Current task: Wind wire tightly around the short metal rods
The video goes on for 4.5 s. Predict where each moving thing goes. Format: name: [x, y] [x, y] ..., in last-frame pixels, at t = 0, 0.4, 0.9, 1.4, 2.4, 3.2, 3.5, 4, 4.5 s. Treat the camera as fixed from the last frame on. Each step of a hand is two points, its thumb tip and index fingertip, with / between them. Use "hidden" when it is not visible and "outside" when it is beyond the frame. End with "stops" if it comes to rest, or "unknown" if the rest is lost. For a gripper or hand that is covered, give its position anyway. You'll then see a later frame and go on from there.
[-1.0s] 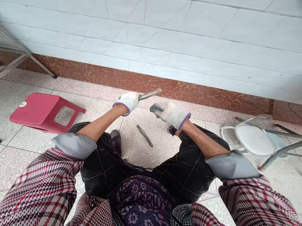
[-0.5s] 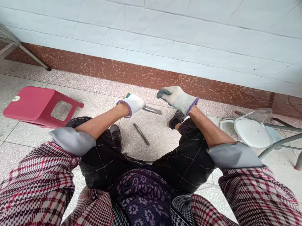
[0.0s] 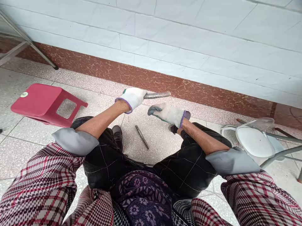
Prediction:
wire-wound short metal rod: [148, 96] [148, 104] [148, 109] [155, 96] [148, 81] [149, 87] [146, 94] [147, 84] [152, 91]
left hand: [141, 99]/[142, 99] [138, 112]/[141, 106] [138, 112]/[141, 110] [148, 105]/[149, 103] [144, 89]/[147, 89] [144, 94]/[147, 94] [137, 94]/[140, 96] [142, 89]/[144, 90] [147, 97]/[151, 97]
right hand: [148, 114]/[151, 115] [148, 107]/[148, 108] [158, 103]/[157, 105] [153, 100]/[154, 102] [152, 103]/[149, 104] [157, 102]/[153, 103] [158, 96]/[155, 98] [153, 103]/[151, 105] [162, 90]/[160, 92]

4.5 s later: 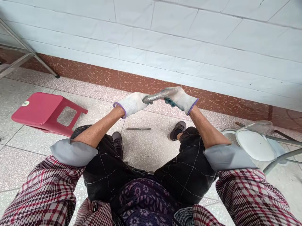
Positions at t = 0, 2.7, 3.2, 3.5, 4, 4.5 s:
wire-wound short metal rod: [151, 98] hidden [144, 97] [149, 108] [141, 99] [147, 93]
wire-wound short metal rod: [138, 129] [147, 126] [150, 127] [153, 129] [154, 119] [159, 121]
right hand: [161, 97]/[159, 99] [157, 99]/[156, 101] [155, 106]/[154, 108] [160, 97]/[160, 99] [154, 108]/[151, 109] [152, 107]/[151, 107]

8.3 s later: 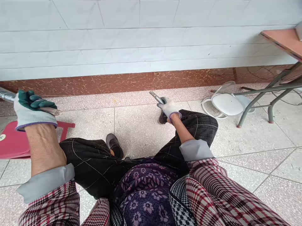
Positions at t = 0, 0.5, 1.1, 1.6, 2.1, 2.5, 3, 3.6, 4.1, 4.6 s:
wire-wound short metal rod: [25, 102] [91, 84] [111, 74] [131, 106] [126, 99] [127, 93] [125, 96] [129, 98] [93, 70] [126, 106]
wire-wound short metal rod: [159, 100] [133, 122] stops
left hand: [28, 92]/[37, 99] [101, 90]/[104, 90] [118, 80]/[118, 86] [125, 108]/[126, 109] [121, 104]/[122, 104] [127, 100]/[128, 100] [119, 100]/[120, 99] [128, 103]/[129, 104] [107, 80]/[107, 77] [119, 106]/[121, 108]
right hand: [154, 101]/[154, 99] [144, 100]/[142, 99] [130, 81]/[131, 85] [140, 88]/[138, 92] [134, 100]/[133, 103] [133, 96]/[133, 98] [131, 98]/[133, 100] [131, 93]/[130, 93] [132, 90]/[133, 91] [133, 86]/[133, 87]

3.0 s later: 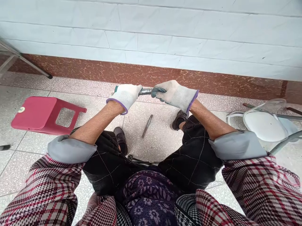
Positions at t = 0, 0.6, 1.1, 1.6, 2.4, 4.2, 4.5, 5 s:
wire-wound short metal rod: [144, 92] [150, 96] [116, 54] [142, 103] [146, 94] [136, 77] [94, 54] [47, 48]
left hand: [136, 95]/[137, 94] [147, 102]/[147, 103] [131, 70]/[131, 66] [134, 102]/[136, 104] [145, 101]/[146, 98] [141, 85]/[142, 83] [115, 63]/[115, 55] [76, 51]/[71, 57]
right hand: [152, 96]/[153, 99] [156, 91]/[154, 91] [157, 88]/[158, 89] [159, 83]/[159, 84] [163, 82]/[162, 84] [158, 92]/[156, 94] [169, 91]/[168, 93] unknown

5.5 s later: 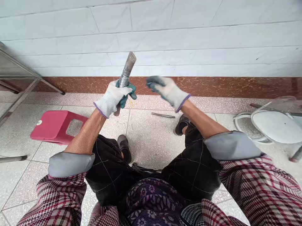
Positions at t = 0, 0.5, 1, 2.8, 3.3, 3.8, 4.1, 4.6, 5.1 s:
wire-wound short metal rod: [124, 82] [128, 87] [141, 98] [138, 107] [136, 103] [138, 97] [133, 101] [141, 103] [136, 100]
left hand: [133, 89]/[132, 89] [131, 93]/[133, 90] [141, 104]/[143, 102] [135, 107]/[138, 108] [132, 104]/[134, 105] [136, 100]/[139, 99] [131, 102]/[132, 102] [140, 104]/[143, 103] [132, 101]/[134, 101]
right hand: [150, 85]/[145, 82] [146, 100]/[143, 103] [155, 99]/[152, 100] [152, 98]/[149, 100] [144, 108]/[143, 109] [141, 105]/[142, 106] [141, 107]/[143, 109] [147, 97]/[147, 98] [144, 106]/[144, 108]

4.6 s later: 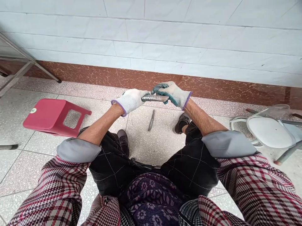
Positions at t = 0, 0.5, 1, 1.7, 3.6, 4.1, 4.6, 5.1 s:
wire-wound short metal rod: [145, 98] [140, 95] [145, 92] [146, 93] [144, 88] [156, 91] [139, 87] [144, 92]
left hand: [145, 100]/[147, 98] [136, 96]/[138, 96] [145, 95]/[146, 95] [144, 95]/[146, 93] [140, 87]/[144, 83] [162, 99]/[155, 104] [139, 90]/[137, 89] [142, 96]/[143, 93]
right hand: [153, 93]/[153, 93] [150, 102]/[150, 104] [150, 98]/[151, 100] [152, 96]/[153, 98] unknown

